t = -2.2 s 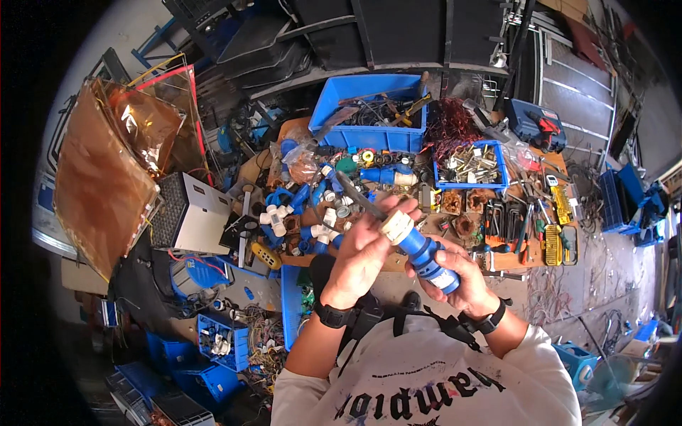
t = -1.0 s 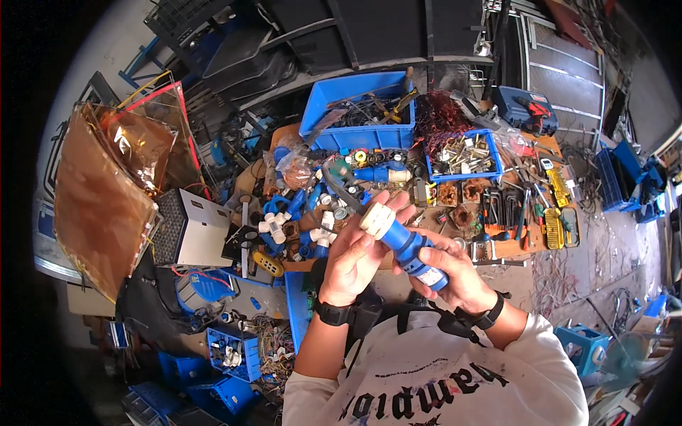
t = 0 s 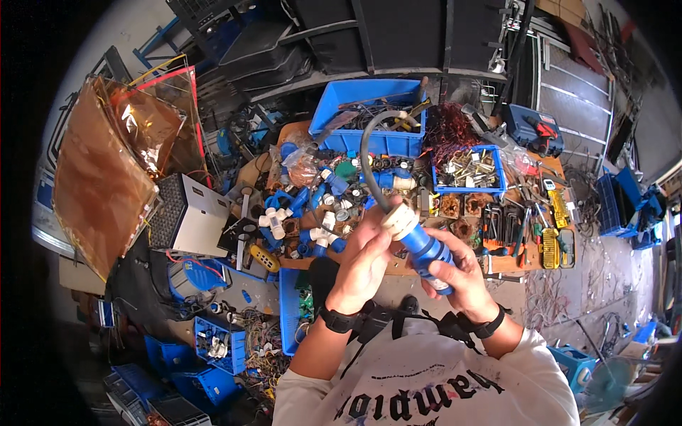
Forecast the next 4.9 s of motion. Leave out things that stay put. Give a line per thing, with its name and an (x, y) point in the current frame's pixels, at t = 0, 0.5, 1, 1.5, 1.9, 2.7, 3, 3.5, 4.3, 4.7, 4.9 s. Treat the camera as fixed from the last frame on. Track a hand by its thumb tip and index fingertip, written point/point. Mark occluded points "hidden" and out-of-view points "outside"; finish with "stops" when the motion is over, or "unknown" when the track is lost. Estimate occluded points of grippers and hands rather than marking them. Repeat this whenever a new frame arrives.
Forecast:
blue industrial plug with cream cap and grey cable: (421, 245) (422, 248) (417, 251) (414, 256) (410, 257) (412, 257) (410, 260) (411, 259) (415, 260) stops
left hand: (384, 229)/(397, 198) (397, 237)/(405, 201) (400, 240)/(402, 200) (394, 243)/(396, 206) (396, 239)/(388, 214) (389, 247)/(394, 209) (388, 240)/(394, 210) (396, 234)/(396, 215) (397, 248)/(401, 214) (397, 242)/(400, 210) (403, 236)/(402, 215)
right hand: (430, 265)/(421, 233) (443, 259)/(418, 236) (424, 274)/(417, 239) (418, 279)/(414, 243) (417, 280)/(410, 245) (425, 274)/(413, 242) (414, 282)/(412, 247) (421, 281)/(411, 247) (421, 287)/(418, 242) (426, 285)/(419, 243) (417, 289)/(419, 245)

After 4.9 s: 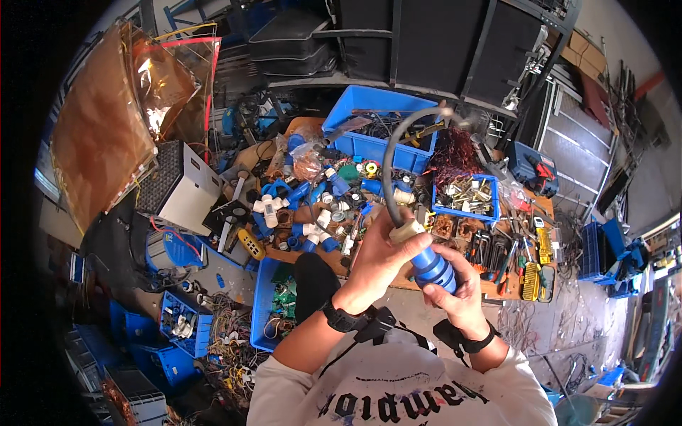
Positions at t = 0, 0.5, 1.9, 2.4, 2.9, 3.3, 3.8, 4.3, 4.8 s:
blue industrial plug with cream cap and grey cable: (426, 262) (423, 258) (417, 264) (420, 263) (420, 260) (421, 251) (416, 247) (423, 256) (418, 262)
left hand: (421, 236)/(418, 218) (415, 233)/(412, 215) (403, 238)/(403, 215) (411, 243)/(406, 220) (412, 258)/(417, 223) (418, 248)/(414, 223) (406, 235)/(407, 218) (419, 253)/(413, 226) (415, 256)/(408, 230)
right hand: (422, 289)/(428, 249) (426, 284)/(424, 247) (418, 288)/(417, 252) (434, 284)/(420, 251) (437, 282)/(414, 260) (409, 289)/(433, 242) (428, 277)/(420, 250) (436, 291)/(419, 246) (430, 289)/(417, 246)

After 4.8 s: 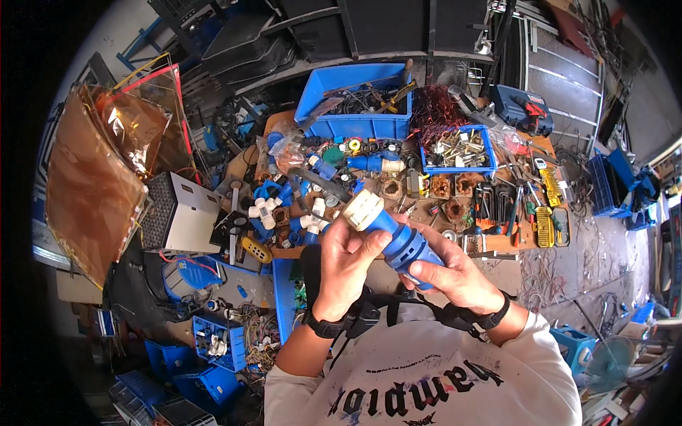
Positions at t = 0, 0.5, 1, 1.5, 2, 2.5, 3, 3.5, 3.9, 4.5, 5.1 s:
blue industrial plug with cream cap and grey cable: (394, 237) (381, 224) (376, 231) (373, 235) (381, 235) (378, 231) (379, 233) (383, 239) (371, 240) stops
left hand: (386, 233)/(378, 205) (359, 179)/(372, 170) (364, 175)/(353, 172) (360, 189)/(344, 180) (365, 186)/(352, 175) (352, 175)/(344, 169) (362, 181)/(348, 175) (369, 188)/(354, 183) (353, 183)/(344, 177) (353, 178)/(345, 175) (356, 183)/(350, 180)
right hand: (410, 266)/(395, 220) (410, 255)/(386, 240) (397, 264)/(397, 242) (395, 260)/(392, 249) (417, 239)/(391, 255) (414, 244)/(387, 246) (405, 267)/(391, 254) (384, 281)/(395, 238) (382, 288)/(378, 255) (379, 285)/(385, 249) (379, 289)/(391, 258)

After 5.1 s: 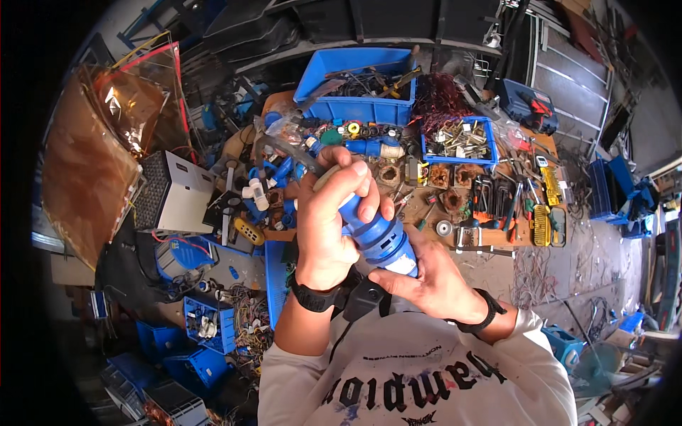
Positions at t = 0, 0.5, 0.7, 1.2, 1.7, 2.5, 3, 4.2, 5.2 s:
blue industrial plug with cream cap and grey cable: (373, 228) (374, 226) (375, 228) (380, 228) (388, 223) (389, 215) (390, 208) (364, 221) (366, 232)
left hand: (356, 166)/(349, 162) (357, 160)/(350, 160) (361, 165)/(355, 166) (369, 167)/(360, 167) (382, 169)/(380, 158) (354, 167)/(394, 182) (368, 165)/(385, 167) (351, 162)/(348, 174) (345, 177)/(351, 174)
right hand: (373, 281)/(387, 248) (394, 268)/(374, 263) (394, 271)/(386, 270) (386, 279)/(389, 249) (397, 267)/(398, 250) (424, 241)/(379, 263) (382, 256)/(403, 217) (374, 273)/(391, 253) (387, 288)/(373, 263)

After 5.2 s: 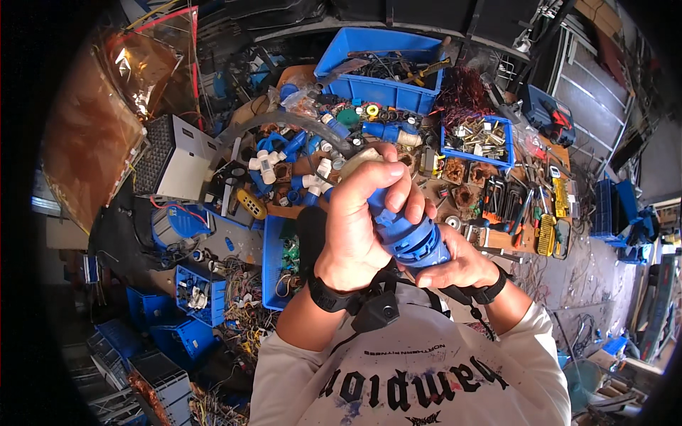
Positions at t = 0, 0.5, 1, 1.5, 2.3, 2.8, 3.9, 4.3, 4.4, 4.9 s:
blue industrial plug with cream cap and grey cable: (400, 225) (403, 230) (400, 202) (415, 183) (398, 195) (395, 211) (390, 220) (387, 215) (389, 219) (395, 221)
left hand: (388, 162)/(393, 159) (386, 169)/(394, 166) (369, 139)/(398, 144) (371, 197)/(382, 157) (382, 186)/(391, 174) (378, 206)/(384, 192) (380, 212)/(380, 198) (389, 212)/(385, 197) (391, 214)/(385, 200) (394, 224)/(392, 182)
right hand: (411, 285)/(396, 257) (427, 286)/(402, 269) (424, 258)/(403, 253) (434, 223)/(417, 234) (419, 216)/(429, 184) (421, 236)/(416, 201) (423, 249)/(409, 219) (423, 248)/(417, 220) (423, 250)/(420, 220) (430, 257)/(427, 224)

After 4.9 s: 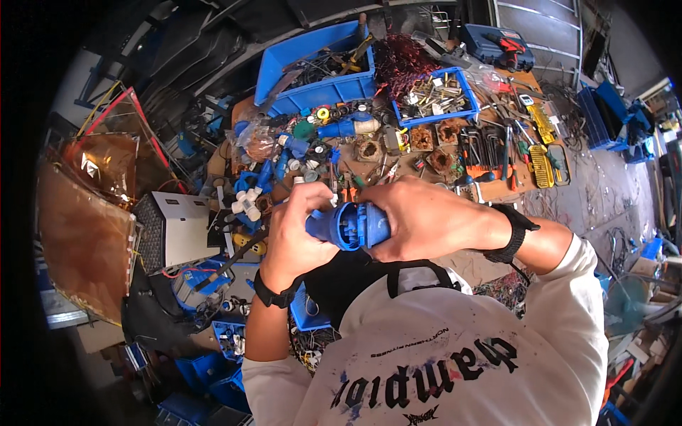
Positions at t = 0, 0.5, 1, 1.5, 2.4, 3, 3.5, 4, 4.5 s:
blue industrial plug with cream cap and grey cable: (341, 226) (340, 220) (334, 236) (341, 246) (357, 269) (370, 206) (375, 211) (378, 216) (402, 227)
left hand: (347, 226)/(324, 190) (324, 220)/(313, 205) (336, 236)/(317, 225) (335, 257)/(326, 235) (340, 276)/(330, 255) (307, 229)/(281, 218) (352, 191)/(343, 170) (365, 193)/(340, 168) (387, 240)/(324, 173)
right hand: (385, 249)/(374, 217) (378, 251)/(373, 221) (383, 260)/(386, 239) (394, 260)/(375, 230) (418, 287)/(409, 258) (401, 254)/(386, 216) (383, 255)/(369, 220) (379, 253)/(365, 216) (400, 262)/(371, 215)

